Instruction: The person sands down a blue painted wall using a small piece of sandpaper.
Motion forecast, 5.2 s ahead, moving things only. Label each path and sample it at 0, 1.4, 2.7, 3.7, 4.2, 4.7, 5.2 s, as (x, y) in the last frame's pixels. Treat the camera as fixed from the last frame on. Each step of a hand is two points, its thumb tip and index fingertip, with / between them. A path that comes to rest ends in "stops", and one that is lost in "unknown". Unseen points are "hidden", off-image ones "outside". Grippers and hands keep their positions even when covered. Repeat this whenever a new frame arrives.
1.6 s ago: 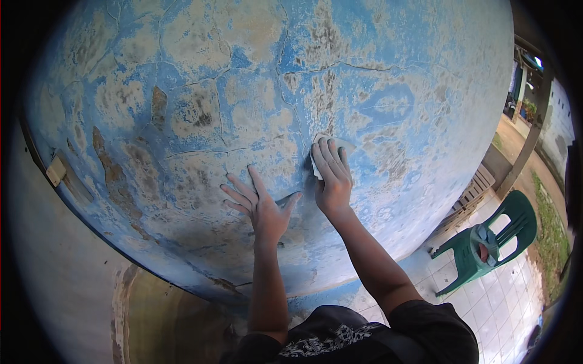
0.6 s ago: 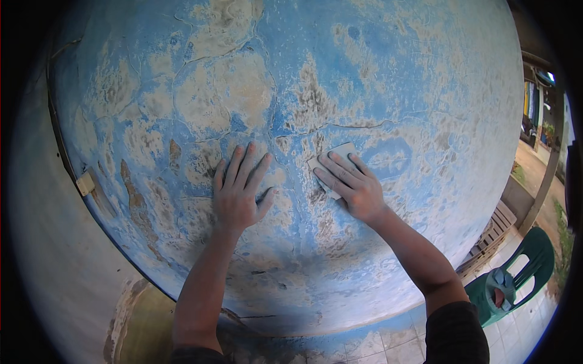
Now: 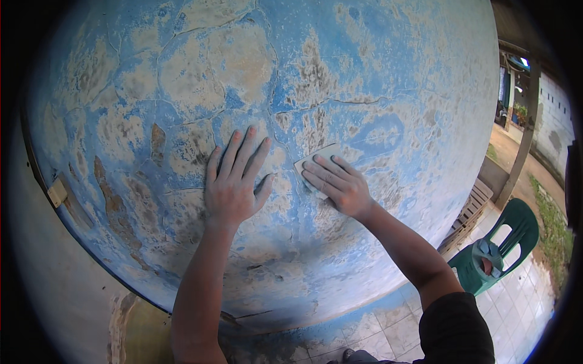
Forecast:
small piece of sandpaper: (320, 167) (320, 182) (338, 151) (320, 177) (329, 146) (321, 175) (323, 179)
left hand: (268, 176)/(266, 141) (273, 178)/(283, 150) (275, 182)/(285, 154) (273, 187)/(286, 159) (273, 183)/(285, 158) (275, 183)/(286, 157) (277, 187)/(284, 158)
right hand: (324, 188)/(305, 172) (320, 199)/(306, 176) (334, 176)/(320, 150) (317, 197)/(305, 172) (320, 167)/(316, 134) (320, 194)/(306, 170) (328, 196)/(314, 174)

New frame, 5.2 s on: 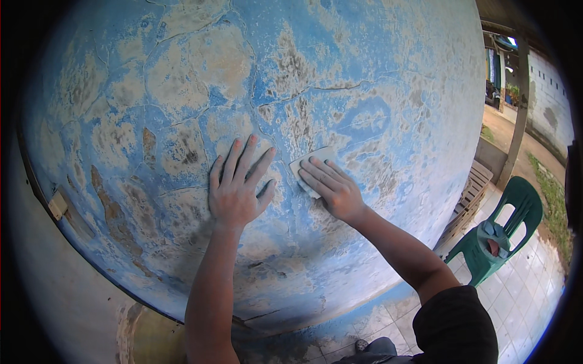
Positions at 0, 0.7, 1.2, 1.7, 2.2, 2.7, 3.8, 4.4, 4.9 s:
small piece of sandpaper: (313, 170) (309, 170) (330, 151) (313, 152) (313, 176) (316, 152) (315, 152) (307, 166) (314, 148)
right hand: (321, 186)/(304, 165) (312, 193)/(294, 169) (324, 171)/(310, 146) (316, 170)/(305, 141) (315, 194)/(300, 172) (318, 171)/(304, 146) (320, 168)/(305, 143) (312, 184)/(298, 160) (318, 169)/(299, 144)

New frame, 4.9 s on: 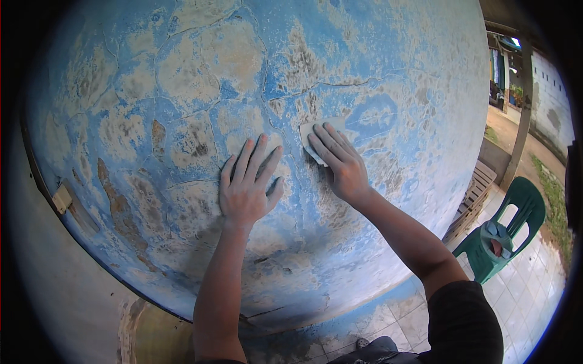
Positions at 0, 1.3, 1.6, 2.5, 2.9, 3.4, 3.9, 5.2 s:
small piece of sandpaper: (322, 142) (327, 135) (336, 127) (315, 162) (317, 165) (321, 153) (328, 132) (321, 161)
right hand: (326, 162)/(307, 138) (327, 157)/(312, 131) (332, 152)/(321, 123) (322, 175)/(306, 153) (322, 181)/(306, 161) (327, 170)/(310, 148) (329, 153)/(312, 131) (324, 178)/(309, 160)

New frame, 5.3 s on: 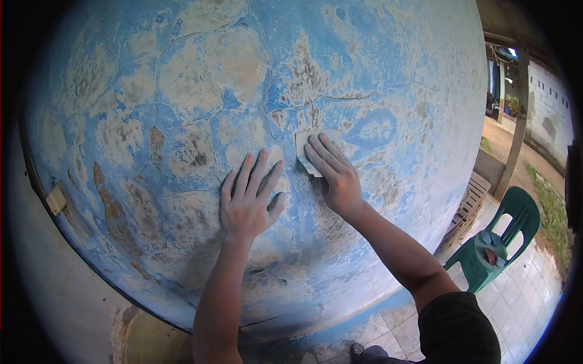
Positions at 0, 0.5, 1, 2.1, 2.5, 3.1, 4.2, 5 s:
small piece of sandpaper: (317, 151) (312, 150) (319, 182) (306, 294) (308, 292) (318, 294) (315, 267) (359, 189)
right hand: (317, 173)/(306, 146) (311, 171)/(300, 145) (321, 198)/(309, 179) (302, 285)/(301, 291) (311, 283)/(308, 282) (321, 282)/(319, 279) (318, 279)/(314, 277) (356, 195)/(349, 172)

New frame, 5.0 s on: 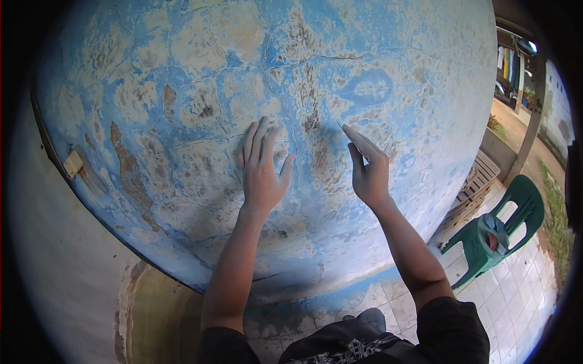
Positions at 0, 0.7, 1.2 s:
small piece of sandpaper: (353, 143) (318, 118) (323, 122)
left hand: (290, 154)/(280, 130) (286, 137)/(277, 110) (285, 138)/(278, 112)
right hand: (352, 149)/(345, 126) (322, 124)/(313, 99) (324, 132)/(312, 110)

